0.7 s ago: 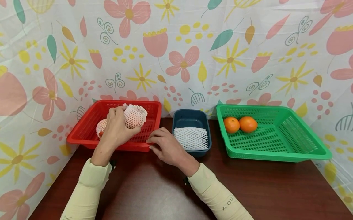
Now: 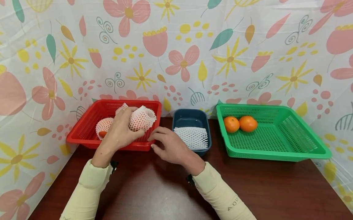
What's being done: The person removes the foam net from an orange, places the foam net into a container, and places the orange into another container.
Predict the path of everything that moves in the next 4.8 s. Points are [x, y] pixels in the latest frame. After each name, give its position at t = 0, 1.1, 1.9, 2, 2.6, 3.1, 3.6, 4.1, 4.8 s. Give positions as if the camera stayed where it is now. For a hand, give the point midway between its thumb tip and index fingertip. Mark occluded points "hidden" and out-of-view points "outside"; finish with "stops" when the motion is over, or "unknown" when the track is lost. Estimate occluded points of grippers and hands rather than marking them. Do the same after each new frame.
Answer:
orange: [140, 122] [150, 128] [160, 137] [161, 139] [165, 144] [168, 144] [175, 145] [181, 149] [184, 150]
white foam net: [142, 120] [153, 126] [164, 137] [166, 139] [171, 144] [174, 145] [177, 146] [181, 150] [182, 151]
left hand: [147, 121] [158, 126] [169, 139] [171, 140] [176, 145] [178, 145] [181, 147] [185, 152] [185, 153]
right hand: [155, 144] [175, 133] [189, 138] [191, 139] [191, 145] [186, 149] [185, 148] [187, 150] [189, 149]

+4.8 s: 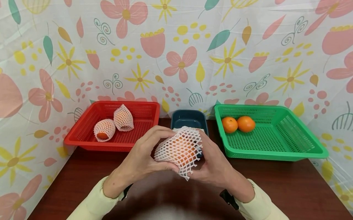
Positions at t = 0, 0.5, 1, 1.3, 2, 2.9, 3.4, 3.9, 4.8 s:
orange: [182, 150] [186, 151] [188, 149] [190, 148] [197, 143] [205, 134] [211, 128] [218, 124] [236, 115]
white foam net: [180, 152] [182, 151] [184, 151] [184, 149] [181, 143] [180, 137] [179, 136] [178, 132] [187, 125]
left hand: [183, 153] [182, 153] [180, 155] [179, 154] [176, 147] [175, 142] [174, 141] [173, 137] [182, 131]
right hand: [188, 150] [187, 152] [189, 151] [191, 150] [199, 143] [207, 134] [214, 128] [220, 124] [239, 114]

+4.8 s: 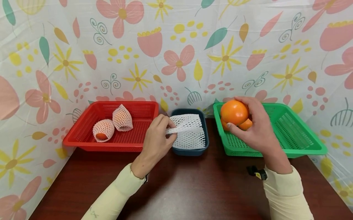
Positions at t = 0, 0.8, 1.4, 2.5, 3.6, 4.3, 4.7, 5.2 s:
orange: [234, 113] [244, 107] [249, 102] [246, 100] [260, 109] [264, 117] [263, 120] [262, 123]
left hand: [181, 130] [184, 126] [184, 125] [185, 128] [189, 129] [189, 129] [189, 129] [188, 126]
right hand: [237, 112] [248, 106] [253, 99] [248, 99] [263, 108] [265, 117] unknown

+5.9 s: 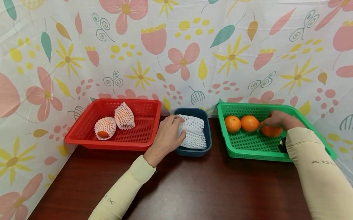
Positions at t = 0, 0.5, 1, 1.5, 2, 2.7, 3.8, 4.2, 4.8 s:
orange: [271, 128] [279, 144] stops
white foam net: [191, 123] [191, 123] [190, 120] [188, 116] stops
left hand: [190, 126] [189, 125] [188, 124] [186, 122] [183, 121] [181, 120] [179, 119] [175, 119] [168, 117]
right hand: [268, 117] [267, 116] [267, 110] [266, 103] [259, 99] [246, 103] [220, 115] [213, 118] [202, 122]

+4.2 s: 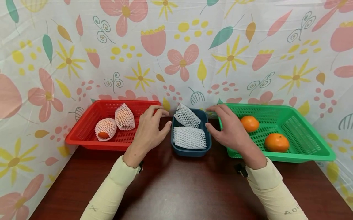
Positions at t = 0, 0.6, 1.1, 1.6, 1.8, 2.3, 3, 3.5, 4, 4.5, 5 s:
left hand: [175, 119] [168, 118] [159, 118] [153, 117] [151, 117] [147, 112] [144, 111] [142, 111] stops
right hand: [212, 118] [201, 122] [192, 125] [184, 130] [181, 132] [172, 136] [159, 142] [155, 144] stops

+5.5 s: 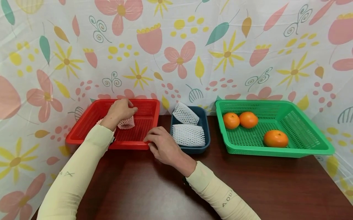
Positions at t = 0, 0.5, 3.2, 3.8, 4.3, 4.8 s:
orange wrapped in foam net: [126, 122] [126, 122] [128, 116] [129, 115] [130, 113] [131, 112]
left hand: [140, 108] [138, 108] [134, 117] [135, 113] [136, 110] [137, 108]

